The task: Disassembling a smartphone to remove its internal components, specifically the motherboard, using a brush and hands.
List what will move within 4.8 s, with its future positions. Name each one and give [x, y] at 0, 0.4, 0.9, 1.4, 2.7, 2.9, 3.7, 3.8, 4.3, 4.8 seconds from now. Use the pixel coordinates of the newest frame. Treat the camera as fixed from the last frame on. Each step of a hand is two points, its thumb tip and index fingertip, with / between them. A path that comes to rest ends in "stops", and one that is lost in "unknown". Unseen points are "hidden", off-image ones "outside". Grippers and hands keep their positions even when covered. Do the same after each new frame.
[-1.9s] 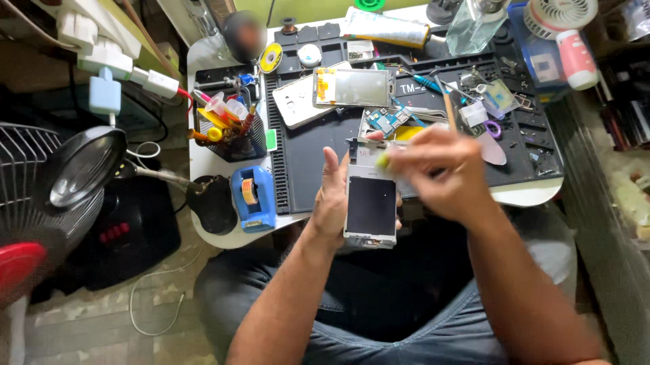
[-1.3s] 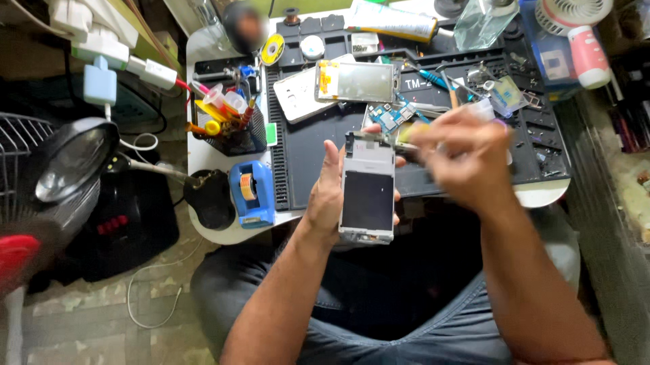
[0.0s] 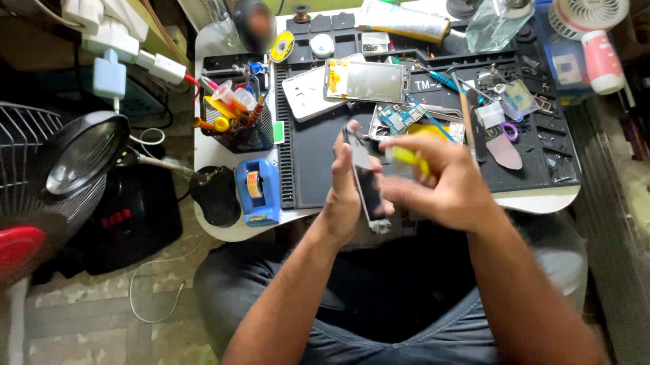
smartphone chassis: [367, 180] [371, 175] [375, 180] [380, 188] [391, 180] [396, 185] [367, 155] [372, 158] [369, 153] [384, 171]
yellow-green toothbrush: [413, 161] [429, 197] [426, 188] [427, 186] [406, 168] [398, 173] [423, 169] [422, 174] [424, 173] [418, 160]
left hand: [338, 143]/[358, 127] [379, 159]/[352, 118] [384, 179]/[359, 124] [365, 187]/[370, 123] [390, 204]/[368, 117] [395, 203]/[373, 112] [364, 171]/[328, 120] [367, 170]/[331, 120] [364, 167]/[329, 116] [374, 177]/[350, 121]
right hand: [382, 179]/[386, 142] [394, 214]/[389, 177] [406, 192]/[400, 182] [403, 197]/[403, 195] [396, 167]/[395, 169] [393, 168]/[393, 168] [396, 178]/[399, 176] [403, 168]/[404, 167] [402, 175]/[405, 175] [404, 155]/[405, 153]

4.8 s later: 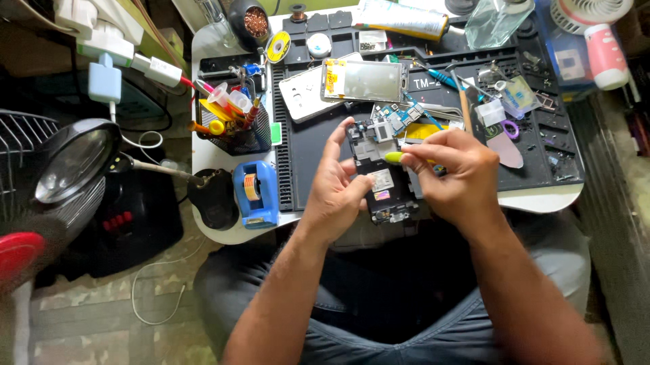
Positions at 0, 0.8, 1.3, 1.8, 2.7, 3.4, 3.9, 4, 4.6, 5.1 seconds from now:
smartphone chassis: [382, 171] [388, 195] [389, 214] [380, 191] [346, 165] [359, 175] [380, 145] [378, 143] [337, 160] [332, 154]
yellow-green toothbrush: [416, 160] [437, 150] [424, 161] [457, 132] [474, 134] [512, 124] [508, 126] [520, 124] [477, 144] [468, 148]
blue phone motherboard: [401, 118] [401, 118] [401, 118] [401, 118] [403, 119] [413, 140] [420, 137] [420, 129] [383, 112] [366, 127]
left hand: [372, 177]/[347, 121] [374, 197]/[385, 136] [377, 206]/[402, 161] [372, 196]/[386, 154] [330, 161]/[321, 138] [350, 171]/[345, 126] [371, 147]/[384, 110] [368, 147]/[380, 106] [327, 162]/[314, 112] [333, 158]/[324, 116]
right hand: [402, 155]/[403, 153] [425, 137]/[429, 130] [411, 153]/[413, 154] [446, 125]/[446, 120] [441, 136]/[445, 130] [460, 136]/[457, 136] [458, 137]/[453, 132] [465, 125]/[458, 125] [427, 141]/[424, 125] [418, 154]/[412, 136]

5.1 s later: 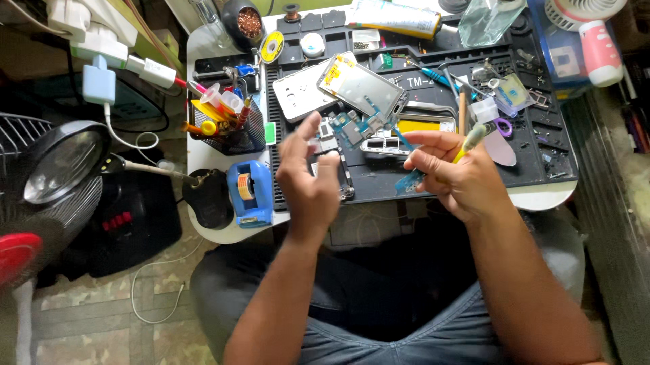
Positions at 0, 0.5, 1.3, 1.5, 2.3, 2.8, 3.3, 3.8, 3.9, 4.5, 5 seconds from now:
smartphone chassis: [333, 158] [333, 158] [333, 158] [333, 158] [333, 158] [333, 159] [369, 165] [386, 178] [386, 178] [384, 175] [381, 174]
yellow-green toothbrush: [466, 147] [440, 153] [411, 180] [439, 131] [430, 136] [423, 140] stops
blue phone motherboard: [364, 127] [352, 167] [375, 178] [364, 173] [393, 133] [437, 96] [385, 128] [376, 154] stops
left hand: [330, 158]/[321, 116] [318, 147]/[355, 129] [347, 151]/[398, 146] [338, 145]/[379, 133] [328, 144]/[311, 116] [350, 180]/[293, 129] [380, 167]/[353, 133] [364, 175]/[352, 116] [369, 179]/[353, 119] [361, 178]/[351, 118] [365, 181]/[353, 118]
right hand: [416, 153]/[410, 135] [410, 175]/[415, 134] [396, 176]/[395, 170] [431, 140]/[430, 122] [407, 161]/[401, 154] [457, 127]/[452, 116] [434, 158]/[429, 139] [402, 173]/[399, 150] [405, 170]/[402, 147] [407, 180]/[400, 158] [404, 179]/[399, 153]

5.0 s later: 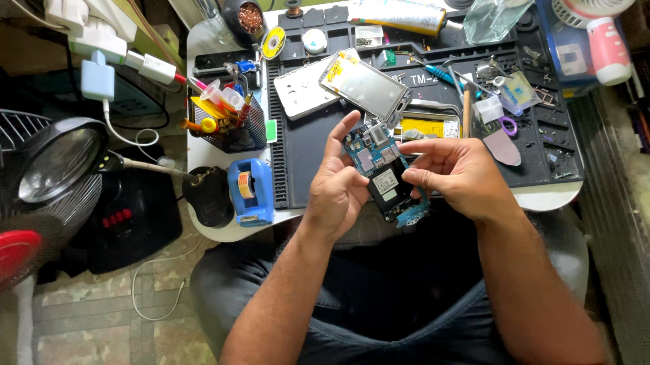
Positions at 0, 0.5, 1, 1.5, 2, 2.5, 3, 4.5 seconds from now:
left hand: [365, 179]/[354, 115] [368, 185]/[355, 116] [364, 174]/[354, 120] [338, 155]/[349, 117] [352, 158]/[348, 117] [353, 161]/[345, 116] [359, 166]/[351, 119] [357, 151]/[352, 119]
right hand: [404, 177]/[400, 151] [413, 170]/[407, 144] [419, 163]/[410, 143] [398, 179]/[395, 150] [405, 169]/[402, 154] [401, 163]/[398, 155] stops

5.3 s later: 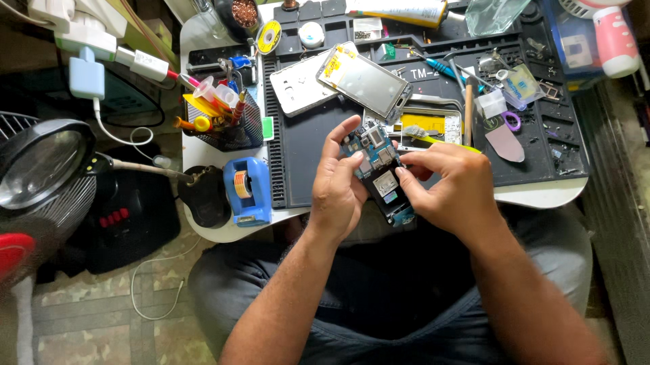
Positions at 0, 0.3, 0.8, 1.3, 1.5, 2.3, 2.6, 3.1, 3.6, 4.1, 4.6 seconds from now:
smartphone chassis: [382, 174] [384, 178] [394, 189] [396, 193] [399, 196] [408, 220] [407, 225] [388, 193] [377, 173] stops
blue phone motherboard: [373, 152] [378, 160] [391, 164] [392, 166] [395, 170] [409, 200] [410, 204] [383, 167] [367, 151] stops
left hand: [361, 155]/[356, 119] [364, 157]/[360, 120] [383, 164]/[387, 126] [386, 165]/[390, 123] [390, 168]/[394, 123] [394, 180]/[398, 129] [398, 181]/[401, 129] [377, 164]/[382, 120] [347, 146]/[347, 116] [331, 145]/[343, 115] [336, 149]/[347, 117]
right hand: [399, 167]/[399, 160] [399, 177]/[402, 162] [396, 163]/[411, 139] [404, 158]/[411, 136] [408, 162]/[410, 136] [406, 171]/[408, 165] [409, 172]/[410, 173] [410, 175]/[415, 156] [402, 176]/[401, 168] [407, 171]/[404, 163] [408, 170]/[407, 161]

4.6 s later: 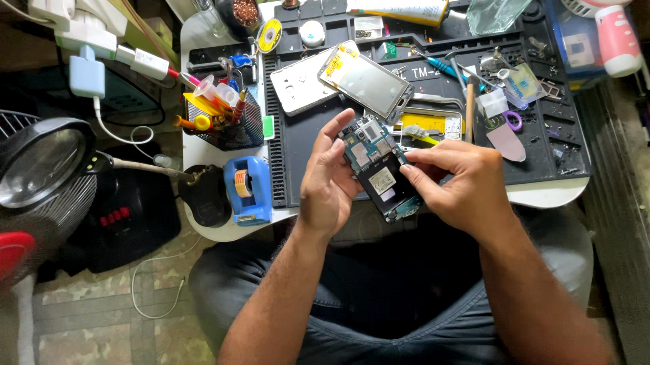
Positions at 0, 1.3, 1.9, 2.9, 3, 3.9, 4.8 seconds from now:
smartphone chassis: [379, 168] [398, 197] [391, 199] stops
blue phone motherboard: [368, 144] [385, 166] [383, 170] stops
left hand: [335, 146]/[346, 114] [380, 163]/[371, 138] [361, 153]/[366, 155] [359, 159]/[368, 158] [361, 162]/[367, 159] [386, 178]/[379, 148] [387, 173]/[380, 153]
right hand: [407, 166]/[405, 158] [395, 170]/[392, 166] [382, 177]/[392, 177] [391, 185]/[396, 182] [392, 184]/[394, 182] [393, 183]/[395, 177] [394, 182]/[393, 173]

